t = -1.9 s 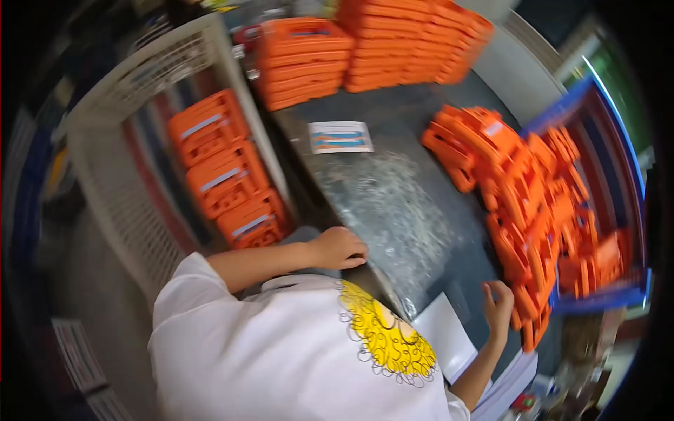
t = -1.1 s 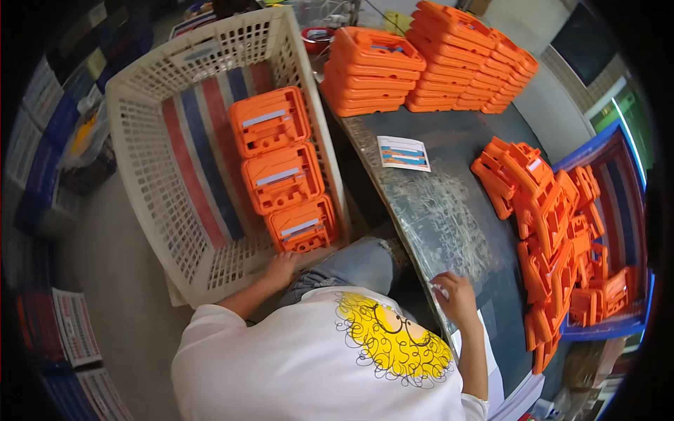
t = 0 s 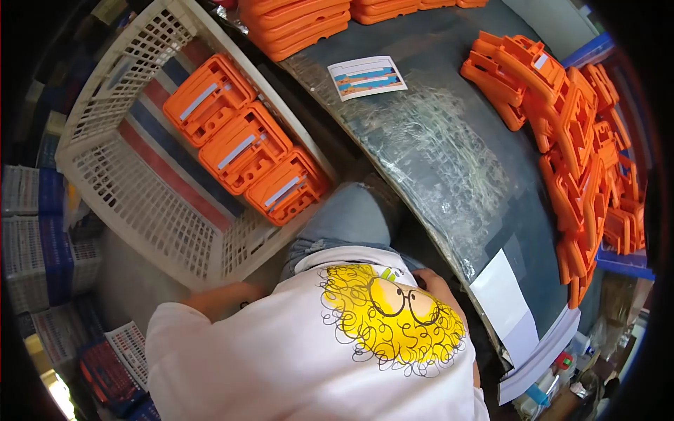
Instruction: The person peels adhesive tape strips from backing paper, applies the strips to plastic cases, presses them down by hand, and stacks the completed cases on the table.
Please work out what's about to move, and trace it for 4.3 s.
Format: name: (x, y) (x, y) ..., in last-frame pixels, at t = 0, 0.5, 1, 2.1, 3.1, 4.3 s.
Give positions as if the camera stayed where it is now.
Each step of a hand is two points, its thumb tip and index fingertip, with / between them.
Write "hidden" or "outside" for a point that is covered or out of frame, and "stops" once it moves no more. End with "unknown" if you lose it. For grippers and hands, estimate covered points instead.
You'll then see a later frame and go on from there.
left hand: (269, 309)/(262, 305) (270, 306)/(266, 303) (272, 276)/(271, 273) unknown

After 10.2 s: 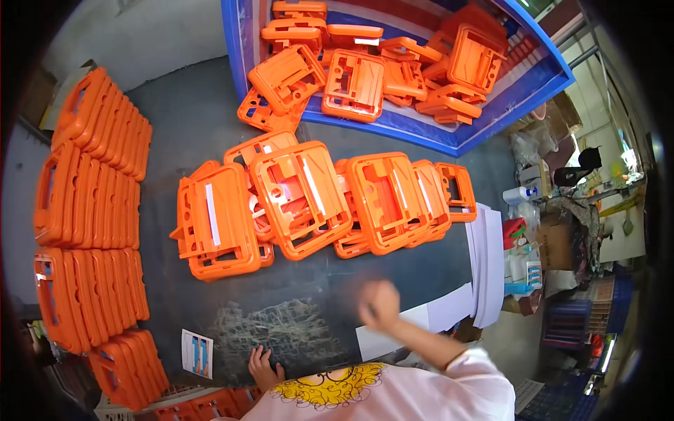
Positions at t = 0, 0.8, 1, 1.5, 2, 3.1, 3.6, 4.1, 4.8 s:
orange plastic case: (353, 84) (353, 88) (360, 89) (192, 237) (158, 293) (181, 318) (228, 359) (226, 380) (208, 335)
orange plastic case: (286, 78) (286, 78) (286, 78) (286, 78) (287, 78) (379, 48) (349, 318) (298, 320) (297, 313)
orange plastic case: (269, 112) (269, 112) (269, 112) (269, 112) (273, 116) (362, 102) (372, 347) (336, 336) (331, 331)
left hand: (277, 363)/(269, 352) (284, 364)/(272, 355) (289, 353)/(281, 342) (180, 305)/(177, 277) (158, 337)/(160, 320) (179, 357)/(180, 339) (221, 394)/(221, 376) (221, 408)/(219, 392) (190, 363)/(195, 351)
right hand: (360, 300)/(362, 296) (370, 98)/(369, 103) (380, 96)/(383, 95) (270, 185)/(260, 151) (296, 89)/(300, 115) (389, 82)/(385, 86) (384, 333)/(381, 309) (331, 319)/(341, 301) (317, 310)/(324, 297)

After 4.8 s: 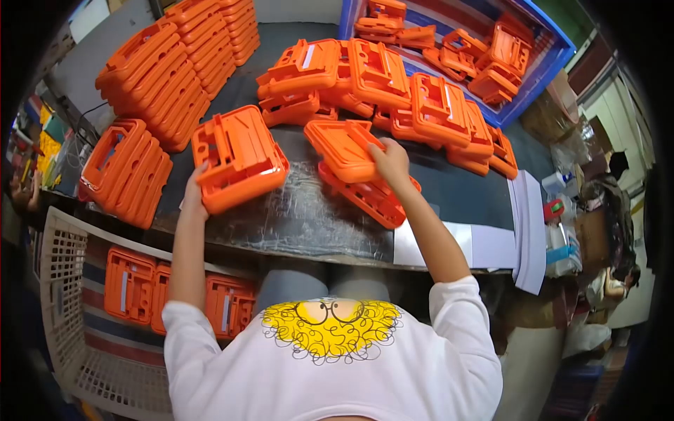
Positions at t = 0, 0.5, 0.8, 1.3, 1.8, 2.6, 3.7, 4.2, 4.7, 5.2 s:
orange plastic case: (239, 158) (231, 146) stops
orange plastic case: (345, 149) (455, 166) (445, 194) (419, 193) (411, 189) stops
orange plastic case: (371, 194) (370, 183) (348, 184) (314, 193) (323, 180) stops
white adhesive tape strip: hidden hidden hidden hidden hidden (476, 243) (470, 232) (472, 239) (465, 231) (432, 184)
white adhesive tape strip: hidden hidden hidden hidden hidden hidden hidden (481, 244) (535, 242) (454, 213)
left hand: (205, 161)/(217, 161) (353, 202)/(359, 179) (351, 168)/(361, 150) (333, 184)/(338, 171) (429, 239)/(443, 228) (451, 261)/(464, 237) (454, 247)/(453, 241) (454, 249)/(454, 239) (455, 241)/(460, 231) (427, 211)/(425, 179)
right hand: (368, 144)/(376, 146) (478, 181)/(467, 179) (475, 200)/(471, 195) (447, 191)/(441, 180) (484, 221)/(479, 213) (481, 227)/(480, 225) (498, 222)/(496, 212) (484, 227)/(483, 226) (542, 251)/(543, 250) (483, 212)/(482, 208)

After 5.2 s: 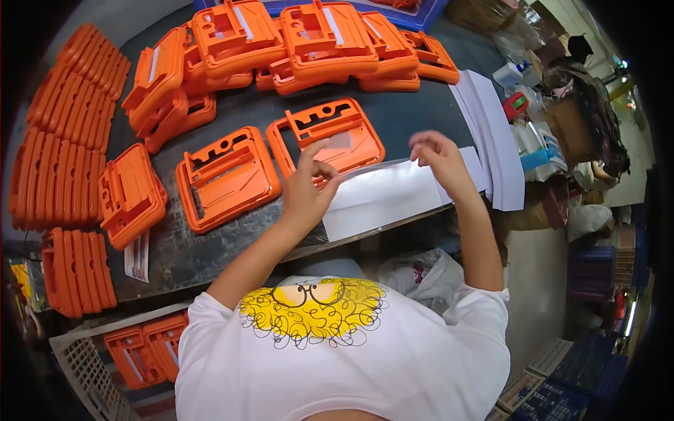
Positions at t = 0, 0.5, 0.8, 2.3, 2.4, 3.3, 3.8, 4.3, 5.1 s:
orange plastic case: (325, 142) (325, 142) (325, 142) (325, 142) (325, 142) (325, 142) (325, 142) (317, 144) (307, 141)
orange plastic case: (227, 178) (227, 178) (227, 178) (227, 178) (227, 178) (227, 178) (227, 178) (232, 177) (246, 185)
white adhesive tape strip: (332, 143) (262, 127) (303, 122) (325, 136) (324, 135) (321, 133) (319, 133) (212, 151) (361, 134)
white adhesive tape strip: (376, 166) (341, 143) (325, 133) (326, 133) (329, 134) (333, 137) (334, 138) (322, 134) (322, 134)
left hand: (337, 178)/(319, 141) (296, 172)/(267, 143) (306, 167)/(277, 129) (308, 169)/(291, 133) (308, 168)/(290, 133) (309, 169)/(290, 133) (310, 167)/(290, 134) (210, 167)/(205, 158) (217, 177)/(214, 172)
right hand: (417, 150)/(415, 145) (323, 158)/(325, 157) (318, 146)/(326, 148) (330, 141)/(338, 139) (350, 126)/(360, 127) (359, 124)/(365, 128) (361, 128)/(367, 131) (336, 152)/(336, 147) (355, 138)/(349, 139)

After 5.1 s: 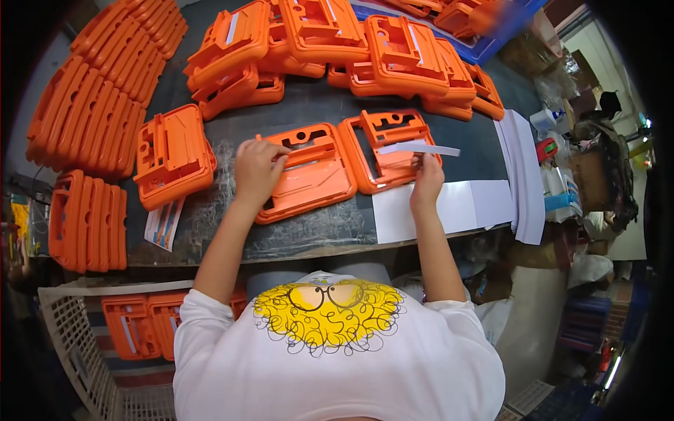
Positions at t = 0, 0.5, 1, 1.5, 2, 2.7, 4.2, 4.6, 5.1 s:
white adhesive tape strip: (430, 149) (324, 163) (319, 167) (317, 166) (313, 168) (323, 168) stops
left hand: (285, 157)/(283, 151) (285, 197)/(284, 187) (285, 204)/(287, 187) (286, 204)/(287, 186) (295, 207)/(295, 185) stops
right hand: (424, 152)/(417, 152) (316, 175)/(320, 178) (311, 178)/(316, 181) (310, 178)/(316, 181) (309, 179)/(315, 181) (356, 147)/(362, 147) (350, 151)/(357, 155) (352, 157)/(360, 159) (352, 159)/(360, 160)

